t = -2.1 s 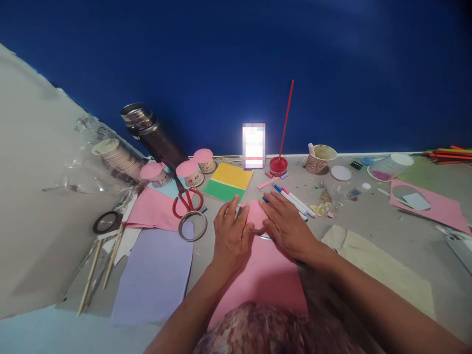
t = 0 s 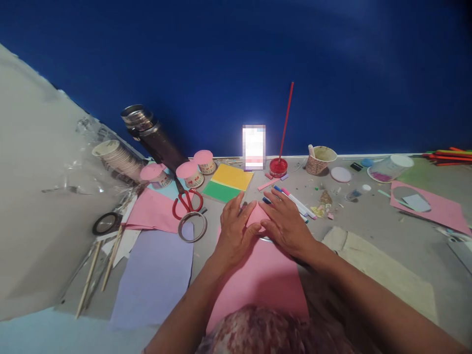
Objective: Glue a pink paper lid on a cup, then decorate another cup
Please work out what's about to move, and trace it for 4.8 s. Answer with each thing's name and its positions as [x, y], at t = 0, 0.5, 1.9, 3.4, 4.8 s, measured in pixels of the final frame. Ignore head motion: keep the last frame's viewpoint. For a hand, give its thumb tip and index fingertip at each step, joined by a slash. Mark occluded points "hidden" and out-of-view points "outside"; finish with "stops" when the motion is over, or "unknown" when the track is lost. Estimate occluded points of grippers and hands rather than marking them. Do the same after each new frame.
decorated paper cup with pink lid: [257, 216] [256, 217] [246, 213] [257, 218] [263, 206]
left hand: [256, 222]/[255, 202] [255, 224]/[250, 200] [242, 212]/[231, 189] [218, 196]/[240, 191] [253, 234]/[262, 242]
right hand: [261, 220]/[257, 204] [260, 223]/[258, 200] [276, 211]/[272, 211] [275, 220]/[286, 233] [282, 218]/[284, 230]

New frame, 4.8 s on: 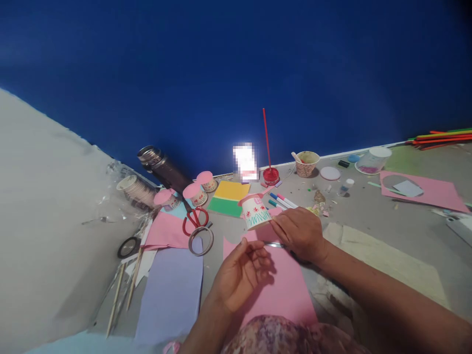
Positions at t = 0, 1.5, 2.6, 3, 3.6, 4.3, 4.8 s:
decorated paper cup with pink lid: [255, 211] [222, 184] [223, 188] stops
left hand: [248, 236]/[259, 244] [224, 185]/[229, 188] [273, 275]/[280, 276] [275, 269]/[281, 273] [181, 224]/[185, 223] [125, 191]/[131, 192] [122, 192]/[127, 193]
right hand: [273, 220]/[278, 231] [270, 224]/[275, 232] [302, 251]/[298, 248] [303, 251]/[304, 251] [298, 254]/[299, 255] stops

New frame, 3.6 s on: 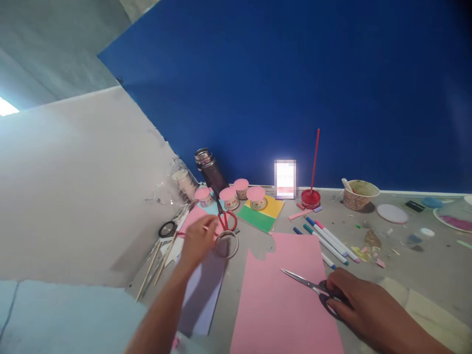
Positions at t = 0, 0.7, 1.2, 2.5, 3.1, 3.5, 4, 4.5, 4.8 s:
white paper cup: hidden hidden hidden hidden [302, 282] [306, 256] [324, 272] [290, 251] [286, 244]
black-handled scissors: [314, 286] [313, 285] [313, 285] [314, 285] [323, 279] [325, 278] [323, 275] stops
left hand: [216, 222]/[219, 221] [178, 180]/[181, 182] [176, 181]/[178, 182] [173, 170]/[168, 169] [290, 265]/[283, 270] [301, 250]/[318, 258] [313, 272]/[312, 261] [293, 248]/[292, 242] [280, 233]/[284, 232]
right hand: [334, 299]/[335, 299] [333, 296]/[335, 298] [333, 297]/[335, 298] [336, 297]/[333, 297] [330, 285]/[333, 287] [329, 279]/[324, 256] [325, 288]/[318, 255] [359, 252]/[353, 256] [353, 242]/[350, 246]

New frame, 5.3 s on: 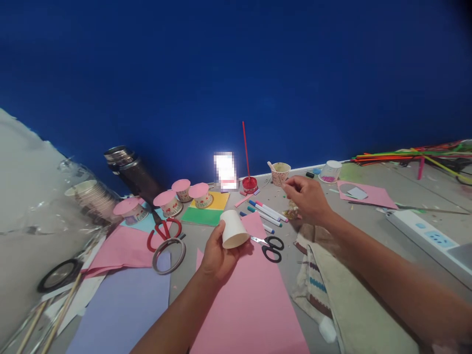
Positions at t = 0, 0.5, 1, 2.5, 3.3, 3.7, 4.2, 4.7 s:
white paper cup: [234, 229] [233, 228] [231, 230] [233, 231] [241, 250] stops
white marker with blue end: [266, 211] [266, 211] [266, 211] [264, 210] [255, 218] [263, 219] [295, 190] [286, 198]
blue marker cap: [252, 203] [252, 203] [252, 203] [253, 204] [232, 220] [240, 227] [219, 217] [230, 218]
left hand: [226, 218]/[237, 218] [225, 221]/[233, 216] [226, 220]/[236, 218] [227, 220]/[234, 219] [229, 223]/[226, 216] [241, 230]/[242, 224] [220, 219]/[222, 216] [239, 268]/[240, 230]
right hand: [283, 188]/[281, 193] [278, 211]/[279, 215] [273, 216]/[275, 220] [274, 216]/[278, 219] [264, 219]/[266, 220] [257, 219]/[252, 219] [290, 182]/[291, 186] [281, 194]/[281, 196]

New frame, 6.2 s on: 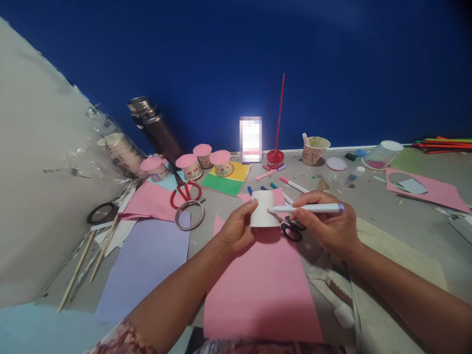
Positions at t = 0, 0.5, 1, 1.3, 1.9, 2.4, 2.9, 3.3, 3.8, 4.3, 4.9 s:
white marker with blue end: [307, 208] [305, 209] [305, 208] [306, 207] [307, 207] [308, 207] [308, 206] [314, 200] [309, 204] stops
right hand: [291, 208]/[293, 210] [291, 210]/[290, 210] [290, 209]/[291, 210] [290, 208]/[292, 210] [291, 207]/[295, 209] [293, 207]/[295, 209] [293, 207]/[296, 209] [303, 199]/[302, 199] [297, 202]/[298, 204] stops

